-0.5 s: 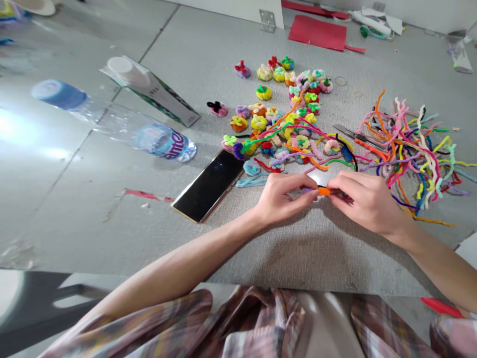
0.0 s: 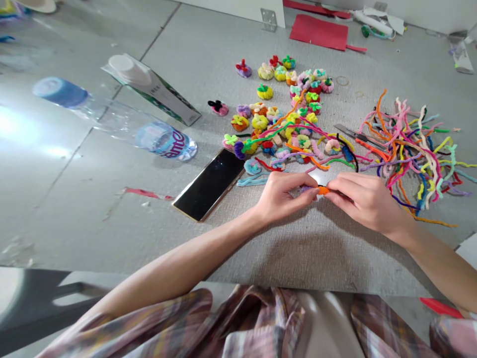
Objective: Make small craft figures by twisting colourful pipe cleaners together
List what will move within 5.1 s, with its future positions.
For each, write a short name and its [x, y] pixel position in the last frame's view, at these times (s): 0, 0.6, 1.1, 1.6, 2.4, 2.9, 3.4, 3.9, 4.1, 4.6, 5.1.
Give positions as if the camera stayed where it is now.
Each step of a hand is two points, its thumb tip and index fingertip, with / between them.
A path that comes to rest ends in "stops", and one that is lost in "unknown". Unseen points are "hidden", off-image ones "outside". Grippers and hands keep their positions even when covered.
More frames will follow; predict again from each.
left hand: [318, 188]/[315, 196] [316, 185]/[307, 203] [323, 192]/[315, 197] [323, 194]/[324, 192] [323, 196]/[326, 196] [324, 195]/[324, 199] [325, 199]/[325, 196] [317, 195]/[324, 194] [315, 194]/[323, 194] [320, 193]/[323, 196] [328, 195]/[319, 195]

